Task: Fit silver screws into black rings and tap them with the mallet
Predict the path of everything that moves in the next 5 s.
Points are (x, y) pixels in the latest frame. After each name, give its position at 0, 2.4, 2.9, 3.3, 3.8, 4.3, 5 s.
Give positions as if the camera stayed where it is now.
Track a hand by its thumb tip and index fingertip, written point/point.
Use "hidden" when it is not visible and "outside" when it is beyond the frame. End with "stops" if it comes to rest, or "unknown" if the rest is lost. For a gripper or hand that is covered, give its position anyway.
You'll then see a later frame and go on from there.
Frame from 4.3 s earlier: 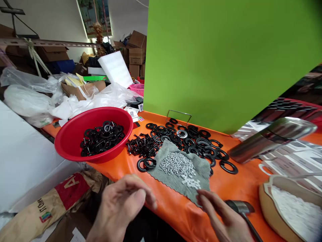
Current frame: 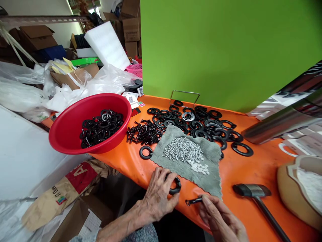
black plastic ring: (174, 186) (174, 184) (172, 185) (173, 184) (173, 184) (169, 183) (170, 179)
left hand: (174, 195)/(179, 178) (172, 182)/(175, 188) (171, 183)/(174, 189) (171, 183)/(176, 187) (171, 183)/(176, 186) (167, 180)/(168, 185) (168, 175)/(170, 180)

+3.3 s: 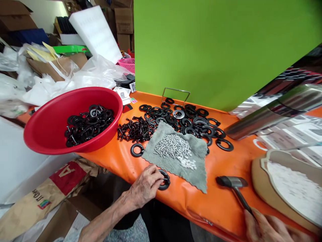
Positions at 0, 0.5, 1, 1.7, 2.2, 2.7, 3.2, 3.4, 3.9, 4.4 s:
black plastic ring: (163, 180) (164, 180) (160, 180) (160, 176) (163, 179) (159, 186) (160, 187) (156, 187) (154, 184) (153, 189)
short black pin: hidden hidden (160, 177) (159, 172) hidden hidden hidden (156, 183) (153, 181) (152, 185)
left hand: (161, 179)/(166, 183) (161, 179)/(166, 182) (158, 176)/(158, 182) (159, 172)/(160, 176) (161, 178)/(161, 178) (156, 184)/(158, 187) (156, 185)/(159, 188) (158, 182)/(158, 186) (155, 180)/(155, 182) (153, 184)/(155, 187)

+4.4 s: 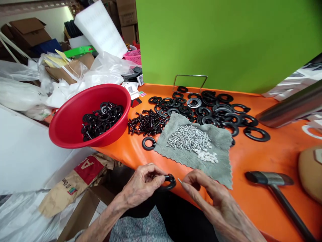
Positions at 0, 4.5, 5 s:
black plastic ring: (168, 182) (171, 173) (171, 171)
left hand: (167, 178)/(169, 180) (174, 172)/(183, 174) (175, 171)/(180, 172)

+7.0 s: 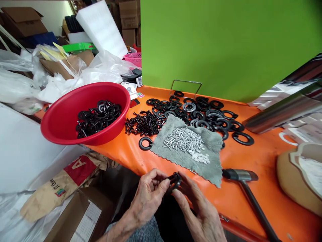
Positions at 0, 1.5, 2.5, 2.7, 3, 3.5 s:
black plastic ring: (174, 182) (154, 206) (155, 197) stops
short black pin: (171, 179) (151, 199) (153, 193) (154, 191) (153, 190) (152, 192)
small silver screw: hidden (166, 203) (179, 189) (169, 195) (163, 193) hidden
left hand: (172, 179)/(171, 181) (150, 201)/(153, 202) (153, 192)/(154, 193) (153, 190)/(155, 192) (154, 192)/(157, 192) (152, 194)/(157, 195)
right hand: (177, 191)/(179, 174) (168, 210)/(170, 214) (180, 191)/(183, 198) (169, 195)/(173, 206) (163, 194)/(169, 205) (164, 198)/(167, 201)

